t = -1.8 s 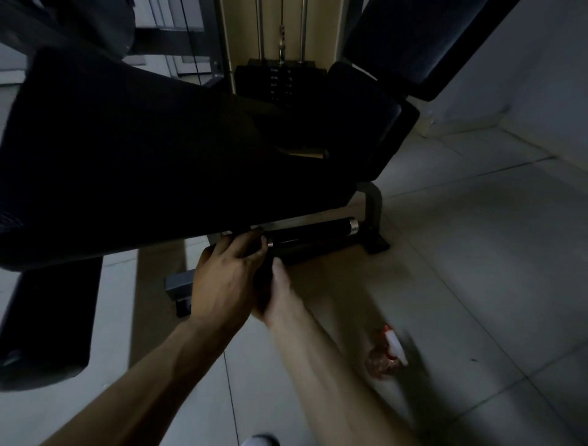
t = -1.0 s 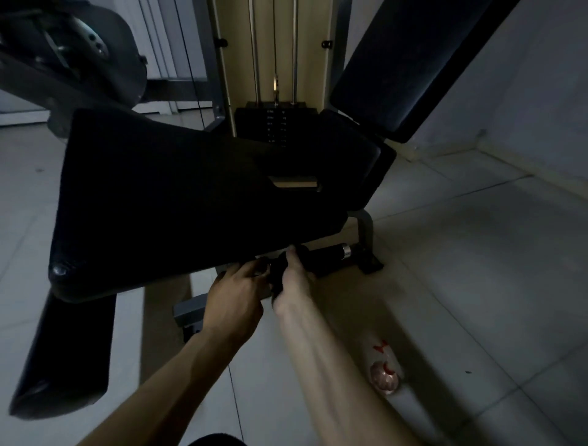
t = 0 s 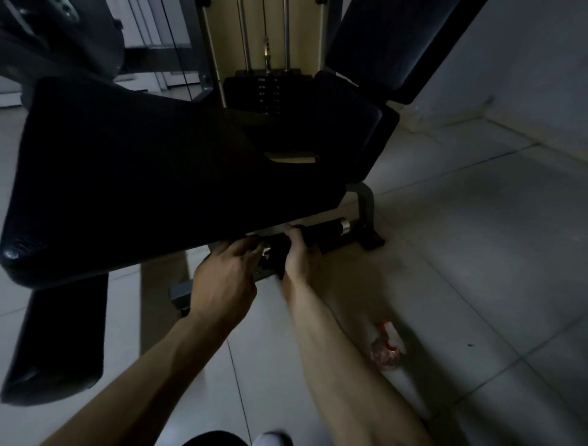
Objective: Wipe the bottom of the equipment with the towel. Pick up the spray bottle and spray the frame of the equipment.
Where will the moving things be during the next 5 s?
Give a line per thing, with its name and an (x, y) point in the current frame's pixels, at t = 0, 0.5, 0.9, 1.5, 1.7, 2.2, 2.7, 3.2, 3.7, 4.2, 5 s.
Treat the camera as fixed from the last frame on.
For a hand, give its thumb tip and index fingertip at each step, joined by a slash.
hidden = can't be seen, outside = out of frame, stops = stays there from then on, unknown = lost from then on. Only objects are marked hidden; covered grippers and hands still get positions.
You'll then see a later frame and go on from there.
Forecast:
black towel: (277, 252) (289, 239) (307, 246) (352, 236) (331, 221) (339, 238) (242, 279) (340, 311) (360, 327) (339, 73) (277, 53)
clear spray bottle with white and red trigger: (387, 348) (387, 348) (387, 348) (387, 348) (387, 348) (387, 348) (387, 348) (387, 348) (391, 332) outside outside
left hand: (239, 273)/(257, 247) (260, 271)/(269, 245) (270, 265)/(274, 241) (270, 262)/(278, 243) (268, 262)/(279, 240) (251, 270)/(261, 240) (229, 289)/(238, 282) (345, 300)/(343, 302) (389, 304)/(377, 320) (339, 53)/(341, 73) (276, 42)/(277, 55)
right hand: (281, 226)/(277, 235) (300, 214)/(295, 225) (317, 229)/(307, 228) (365, 209)/(362, 213) (322, 211)/(330, 211) (359, 218)/(344, 227) (253, 255)/(260, 265) (368, 304)/(368, 306) (389, 328)/(394, 335) outside outside

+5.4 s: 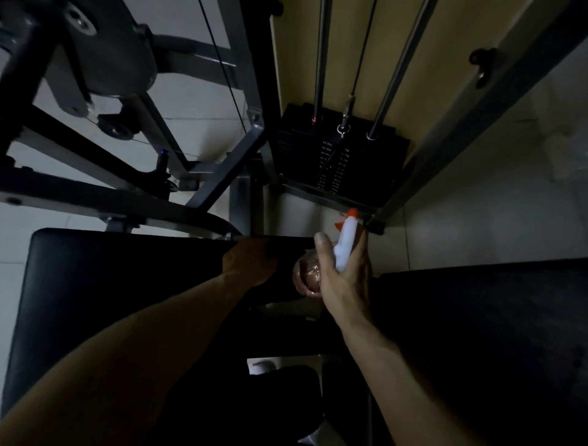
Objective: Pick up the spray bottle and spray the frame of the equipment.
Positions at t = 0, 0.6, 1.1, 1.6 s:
black towel: (272, 257) (261, 226) (231, 212) (244, 224)
clear spray bottle with white and red trigger: (322, 264) (301, 234) (301, 233) (328, 238)
left hand: (279, 253)/(269, 246) (275, 226)/(273, 231) (238, 206)/(236, 212) (250, 223)/(250, 228)
right hand: (322, 234)/(344, 212) (296, 211)/(313, 194) (294, 236)/(285, 226) (314, 243)/(331, 245)

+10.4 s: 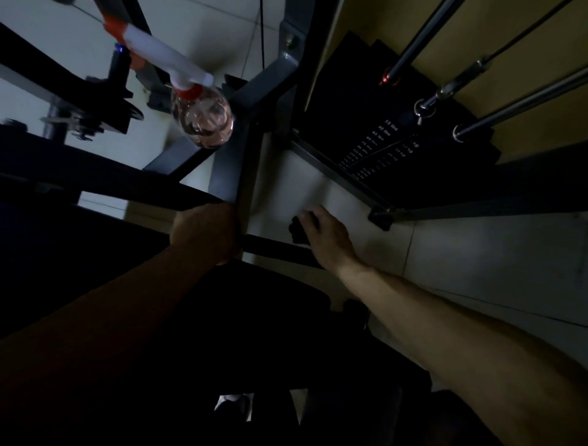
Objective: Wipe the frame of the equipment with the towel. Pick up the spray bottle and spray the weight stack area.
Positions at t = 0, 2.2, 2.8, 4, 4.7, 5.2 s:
black towel: (301, 230) (305, 248) (335, 280) (159, 152) (352, 189) (327, 180)
clear spray bottle with white and red trigger: (191, 99) (191, 99) (191, 99) (201, 100) (428, 233) (392, 251)
black coiled weight-pin cord: (388, 149) (388, 149) (388, 149) (388, 149) (382, 147) (360, 139)
right hand: (301, 214)/(302, 217) (317, 260)/(293, 241) (331, 263)/(332, 262) (168, 109)/(198, 61) (424, 217)/(437, 178) (395, 202)/(390, 206)

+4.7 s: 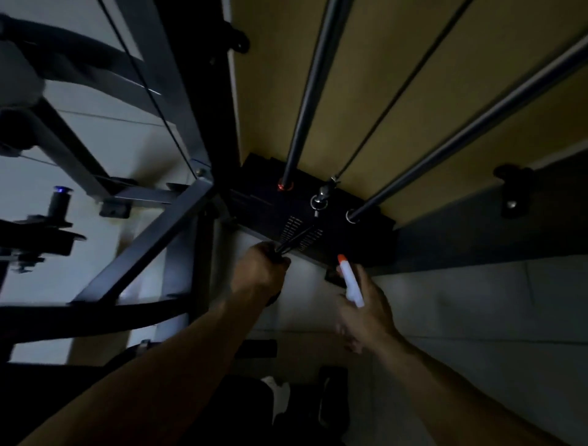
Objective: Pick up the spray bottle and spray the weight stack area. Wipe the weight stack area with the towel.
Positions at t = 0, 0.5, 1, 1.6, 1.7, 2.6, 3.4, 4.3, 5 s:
black towel: (273, 280) (257, 270) (231, 277) (92, 304) (91, 307) (320, 287) (295, 258) (294, 263) (302, 256)
clear spray bottle with white and red trigger: (352, 303) (330, 323) (301, 311) (139, 226) (140, 225) (118, 237) stops
black coiled weight-pin cord: (292, 239) (276, 234) (288, 231) hidden hidden (286, 237) (289, 231) (287, 233) (293, 236)
left hand: (289, 257)/(282, 248) (266, 241)/(261, 250) (240, 242)/(235, 253) (85, 301)/(87, 297) (82, 303)/(85, 299) (291, 257)/(269, 238) (286, 243)/(285, 250) (284, 246)/(286, 248) (283, 254)/(285, 248)
right hand: (335, 296)/(341, 259) (312, 285)/(316, 284) (284, 279)/(296, 270) (89, 221)/(99, 216) (86, 224)/(99, 216) (320, 263)/(335, 262) (300, 248)/(296, 244) (300, 250)/(295, 250) (302, 252)/(310, 246)

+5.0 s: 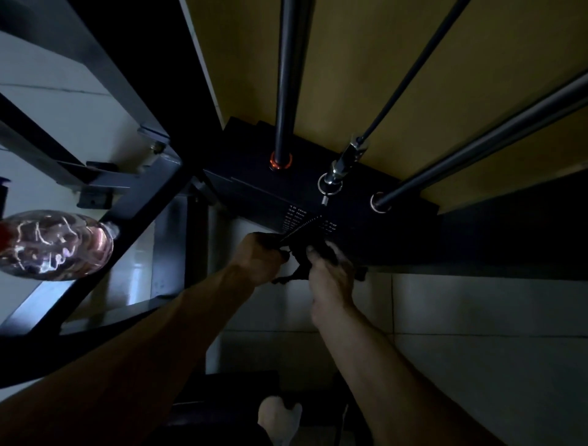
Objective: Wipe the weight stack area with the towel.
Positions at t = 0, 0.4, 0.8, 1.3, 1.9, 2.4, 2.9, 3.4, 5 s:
black towel: (308, 256) (308, 256) (302, 255) (303, 260) (297, 256) (297, 257) (313, 260) (311, 281) (296, 266)
left hand: (283, 254)/(286, 245) (285, 254)/(293, 249) (279, 238)/(279, 234) (288, 243)/(285, 245) (285, 239)/(279, 244) (286, 240)/(286, 242) (275, 244)/(282, 247) (283, 248)/(282, 245) (282, 234)/(284, 233)
right hand: (308, 250)/(319, 242) (313, 257)/(316, 242) (310, 259)/(309, 240) (310, 265)/(308, 241) (306, 262)/(306, 237) (309, 260)/(309, 236) (317, 268)/(321, 243) (318, 281)/(332, 258) (305, 248)/(315, 249)

